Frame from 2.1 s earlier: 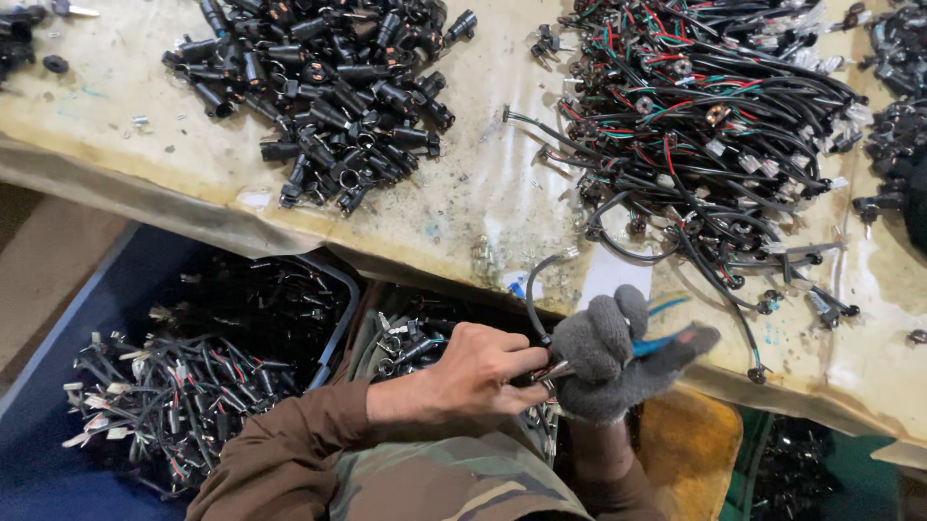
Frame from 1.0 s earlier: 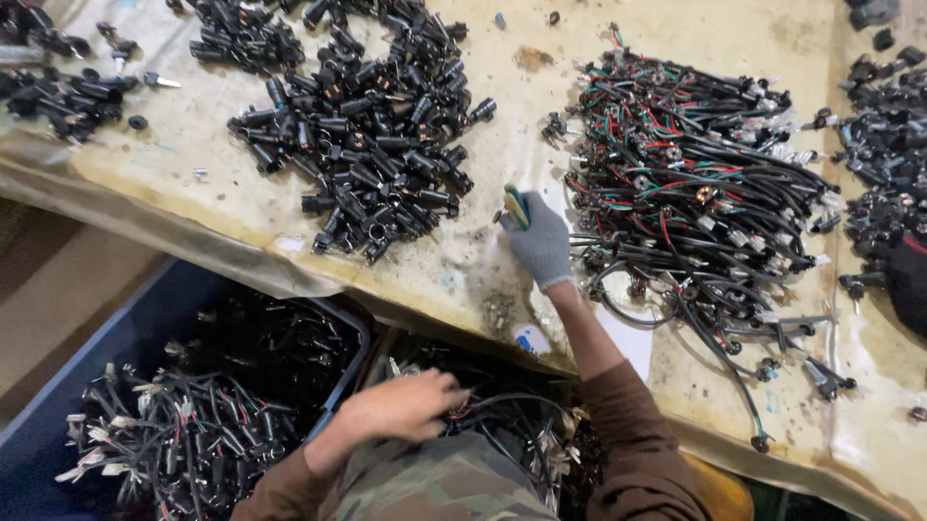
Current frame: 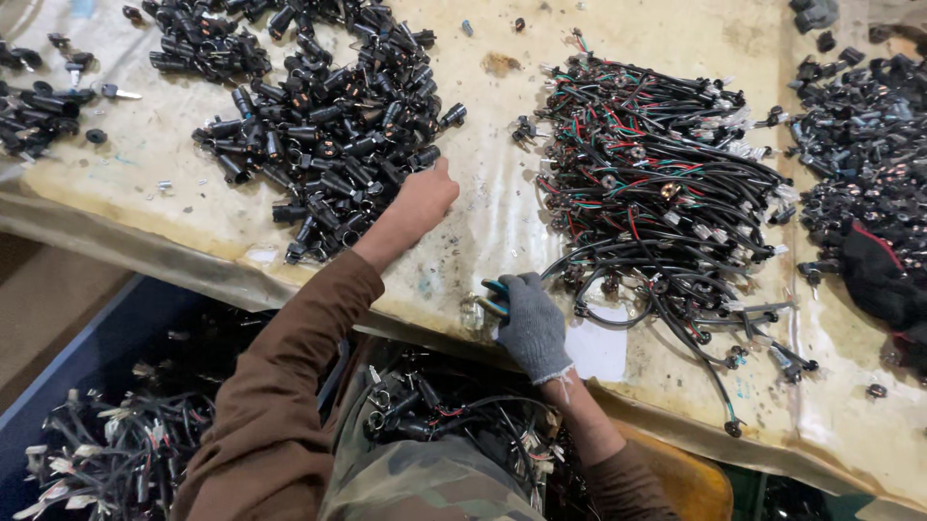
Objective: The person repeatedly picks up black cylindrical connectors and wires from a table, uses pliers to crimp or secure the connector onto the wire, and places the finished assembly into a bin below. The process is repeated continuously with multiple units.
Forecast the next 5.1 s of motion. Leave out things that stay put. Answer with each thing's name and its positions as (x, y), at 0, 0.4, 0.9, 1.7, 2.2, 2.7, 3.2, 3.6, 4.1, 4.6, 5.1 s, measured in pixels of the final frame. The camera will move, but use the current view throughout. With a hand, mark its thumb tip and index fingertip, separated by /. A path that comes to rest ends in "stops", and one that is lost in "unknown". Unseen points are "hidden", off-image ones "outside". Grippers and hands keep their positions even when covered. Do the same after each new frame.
blue-handled pliers: (494, 297) (503, 305) (574, 407) (525, 389) (530, 395) (533, 403) (608, 409) (625, 419) (624, 422) (569, 380) (603, 379)
black cylindrical connector: hidden (470, 219) (470, 328) (473, 392) (475, 403) (482, 423) (502, 445) (505, 457) (506, 425) (514, 383) (542, 402)
black wire harness: (577, 255) (582, 261) (516, 261) (492, 310) (479, 321) (474, 327) (499, 350) (497, 356) (494, 340) (494, 330) (559, 425)
left hand: (448, 206)/(440, 197) (476, 190)/(480, 207) (473, 314)/(483, 332) (485, 414)/(480, 388) (484, 426)/(477, 403) (490, 440)/(467, 415) (513, 461)/(512, 429) (517, 479)/(509, 457) (523, 452)/(511, 433) (544, 406)/(550, 391) (549, 441)/(554, 430)
right hand: (507, 314)/(504, 281) (508, 322)/(510, 298) (522, 393)/(536, 383) (491, 392)/(502, 376) (493, 396)/(504, 384) (491, 406)/(499, 391) (644, 431)/(597, 416) (620, 417)/(588, 435) (599, 416)/(582, 425) (540, 379)/(537, 359) (578, 374)/(570, 368)

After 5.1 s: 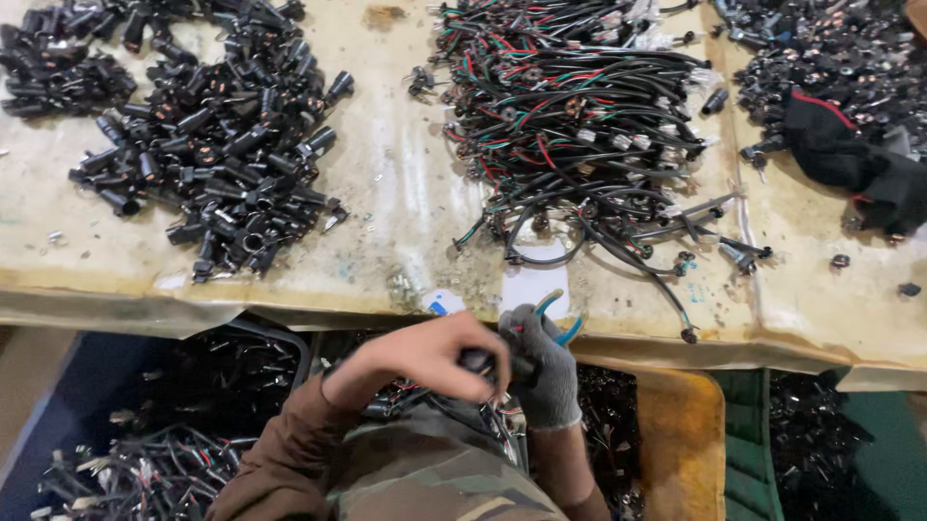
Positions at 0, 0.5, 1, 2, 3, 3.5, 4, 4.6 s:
blue-handled pliers: (552, 323) (575, 320) (792, 500) (711, 144) (450, 291) (464, 347) (519, 353) (516, 361)
black cylindrical connector: (477, 362) (442, 316) (279, 211) hidden hidden hidden hidden hidden
black wire harness: (507, 379) (501, 322) (665, 410) hidden hidden hidden hidden hidden
bunch of black connectors: hidden (297, 213) (285, 212) (350, 209) (309, 214) stops
black cylindrical connector: hidden hidden hidden hidden (331, 244) (421, 353) (419, 364) (437, 381)
black wire harness: hidden hidden hidden hidden (473, 195) (403, 249) (420, 288) (425, 302)
left hand: (486, 400)/(495, 386) (471, 326)/(468, 321) (315, 199)/(295, 199) (367, 208)/(351, 203) (365, 246)/(338, 222) (439, 378)/(439, 348) (438, 372)/(438, 348) (447, 389)/(439, 364)
right hand: (526, 323)/(517, 319) (574, 302)/(565, 309) (737, 427)/(735, 421) (652, 133)/(651, 115) (452, 302)/(451, 280) (449, 359)/(445, 335) (488, 345)/(485, 338) (501, 360)/(492, 368)

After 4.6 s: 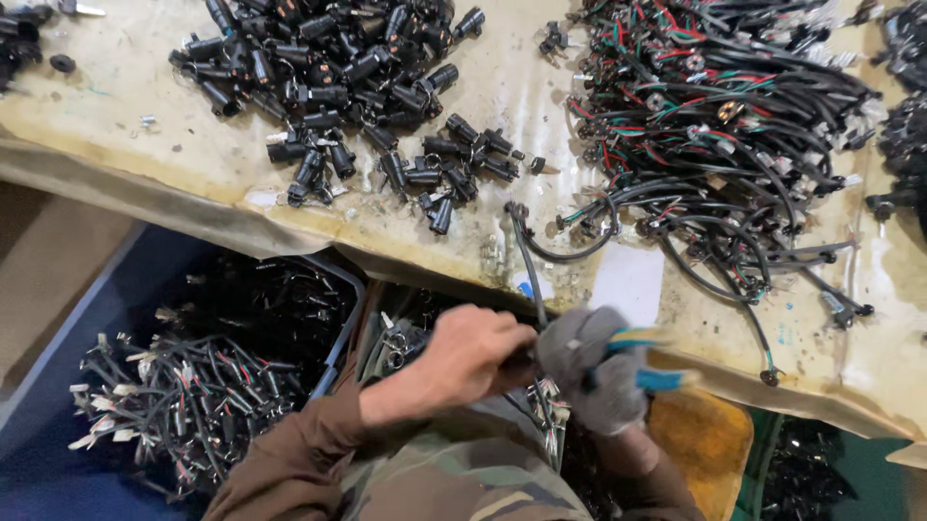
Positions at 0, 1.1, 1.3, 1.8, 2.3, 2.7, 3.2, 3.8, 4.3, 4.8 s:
blue-handled pliers: (637, 360) (568, 168) (579, 223) (557, 299) (581, 343) (544, 246) (573, 286) (581, 343) (560, 342) (668, 367)
black wire harness: (530, 275) (552, 416) hidden hidden hidden hidden hidden hidden hidden hidden
black cylindrical connector: (442, 214) (442, 214) (442, 214) (442, 214) (442, 214) (440, 212) (455, 219) (502, 305) (513, 355) (532, 394)
black wire harness: (579, 255) (579, 255) (575, 202) (632, 235) (771, 361) (606, 176) (607, 215) (604, 249) (547, 282) (606, 314)
left hand: (527, 367)/(525, 340) (451, 387)/(475, 370) (466, 399)/(492, 374) (519, 283)/(519, 264) (503, 279)/(495, 267) (451, 221)/(428, 191) (466, 232)/(458, 205) (505, 290)/(516, 296) (515, 367)/(511, 348) (540, 409)/(537, 379)
right hand: (627, 357)/(601, 360) (540, 185)/(559, 169) (535, 235)/(552, 209) (534, 293)/(540, 272) (540, 304)/(547, 298) (553, 260)/(552, 239) (538, 274)/(545, 265) (540, 329)/(554, 319) (521, 350)/(526, 325) (725, 394)/(648, 370)

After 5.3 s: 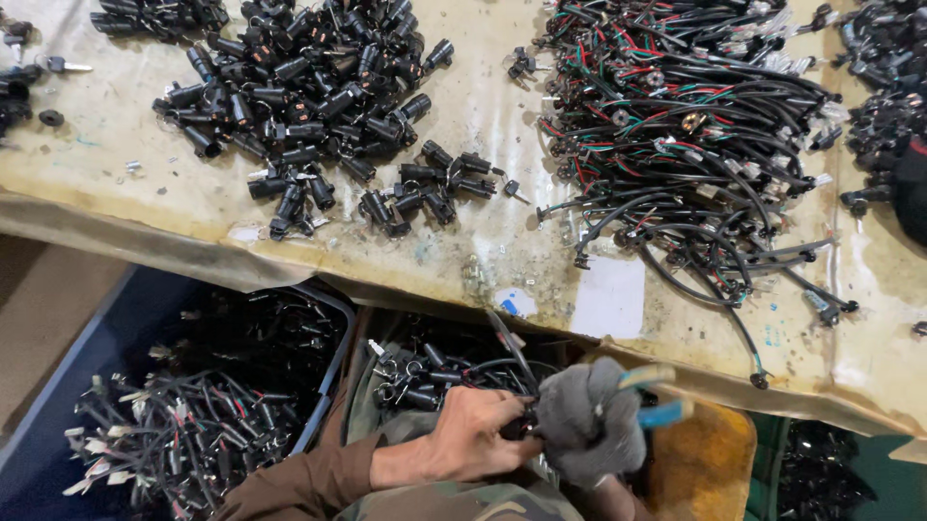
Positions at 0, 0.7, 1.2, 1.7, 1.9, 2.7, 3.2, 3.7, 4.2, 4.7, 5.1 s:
blue-handled pliers: (645, 398) (549, 207) (522, 278) (528, 273) (574, 326) (534, 362) (616, 376) (655, 411) (711, 308) (785, 273) (525, 271)
black cylindrical connector: hidden (474, 177) (472, 174) (483, 299) (471, 303) (492, 367) (512, 401) (515, 418) (448, 412) hidden hidden
black wire harness: hidden hidden (638, 202) (618, 216) (607, 241) (531, 254) (581, 309) (579, 321) (544, 404) hidden hidden
left hand: (537, 442)/(525, 413) (438, 405)/(458, 373) (471, 205)/(492, 175) (506, 318)/(489, 285) (490, 328)/(487, 301) (499, 382)/(499, 353) (528, 417)/(526, 383) (531, 432)/(529, 395) (468, 423)/(487, 412) (452, 351)/(485, 308) (485, 194)/(478, 176)
right hand: (631, 395)/(600, 410) (551, 208)/(545, 193) (536, 288)/(528, 269) (523, 283)/(530, 264) (531, 314)/(543, 300) (512, 369)/(512, 343) (658, 400)/(605, 389) (651, 444)/(604, 434) (679, 270)/(660, 292) (688, 226)/(678, 220) (527, 281)/(531, 247)

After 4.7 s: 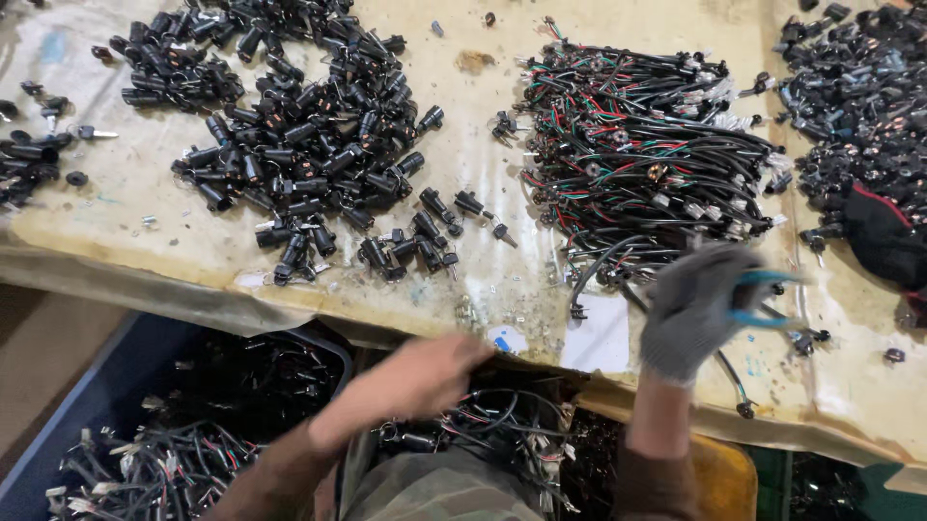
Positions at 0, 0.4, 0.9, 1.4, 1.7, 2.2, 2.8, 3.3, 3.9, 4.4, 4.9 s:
blue-handled pliers: (756, 300) (518, 302) (521, 302) (544, 376) (558, 395) (593, 396) (588, 370) (603, 249) (526, 305) (537, 308) (532, 391)
black cylindrical connector: (471, 204) (477, 214) (485, 321) (471, 356) (490, 382) (486, 381) (490, 407) hidden hidden hidden hidden
black wire harness: hidden (580, 231) (576, 242) (536, 286) (530, 305) (514, 325) (517, 346) (504, 406) hidden hidden hidden
black cylindrical connector: (436, 204) (436, 204) (436, 204) (436, 204) (436, 204) (436, 204) (436, 204) (436, 204) (445, 277) (453, 337) (478, 383)
black wire harness: hidden hidden hidden hidden hidden hidden hidden hidden (611, 285) (619, 290) (504, 307)
left hand: (450, 380)/(481, 337) (480, 231)/(473, 214) (518, 341)/(493, 309) (473, 350)/(485, 359) (508, 418)/(509, 394) (501, 414)/(502, 394) (501, 447)/(493, 427) (443, 442)/(460, 399) (459, 212)/(458, 190) (488, 346)/(478, 319) (505, 419)/(503, 389)
right hand: (667, 258)/(657, 253) (521, 312)/(524, 279) (514, 308)/(528, 294) (508, 366)/(523, 354) (523, 392)/(528, 376) (532, 387)/(544, 384) (596, 343)/(586, 342) (589, 249)/(588, 232) (515, 319)/(525, 296) (537, 309)/(543, 296) (523, 406)/(514, 380)

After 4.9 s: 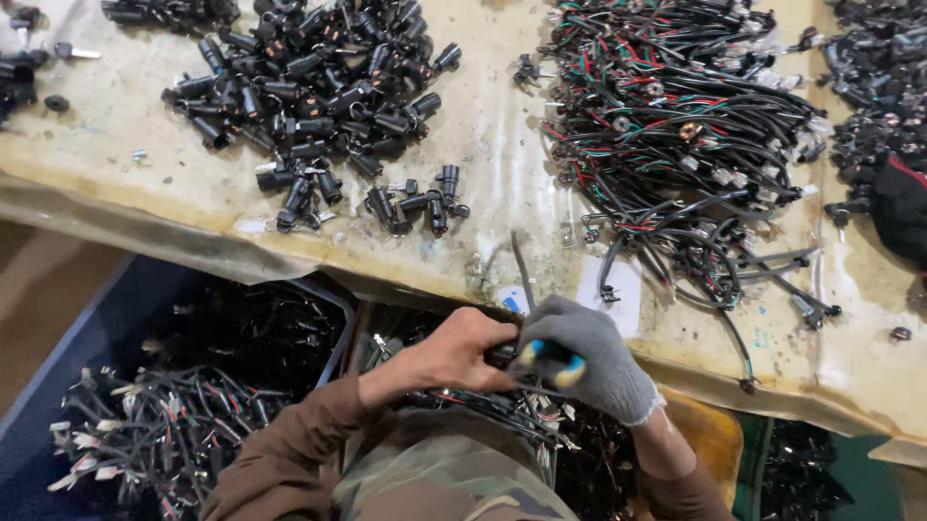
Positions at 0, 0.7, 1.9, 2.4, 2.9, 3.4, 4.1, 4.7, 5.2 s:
blue-handled pliers: (550, 360) (621, 381) (706, 217) (515, 261) (515, 253) (576, 358) (632, 378) (646, 331) (613, 206)
black cylindrical connector: (501, 353) (522, 414) hidden hidden hidden hidden hidden hidden hidden
black wire harness: (523, 272) (537, 322) (516, 361) hidden hidden hidden hidden hidden hidden
black cylindrical connector: (449, 182) (449, 182) (449, 182) (466, 180) (484, 292) (503, 343) (522, 416) (474, 412) hidden
black wire harness: hidden hidden hidden (602, 216) (591, 210) (573, 236) (536, 307) (540, 352) (513, 367)
left hand: (519, 386)/(517, 356) (531, 429)/(525, 406) (443, 421)/(471, 378) (484, 188)/(465, 168) (465, 272)/(499, 290) (516, 369)/(519, 347) (530, 431)/(523, 405) (489, 435)/(506, 412) (457, 371)/(462, 335)
right hand: (540, 375)/(533, 349) (648, 400)/(603, 393) (689, 213)/(691, 207) (518, 267)/(521, 247) (516, 266)/(519, 246) (547, 350)/(545, 333) (662, 398)/(605, 391) (601, 324)/(595, 316) (620, 216)/(614, 193)

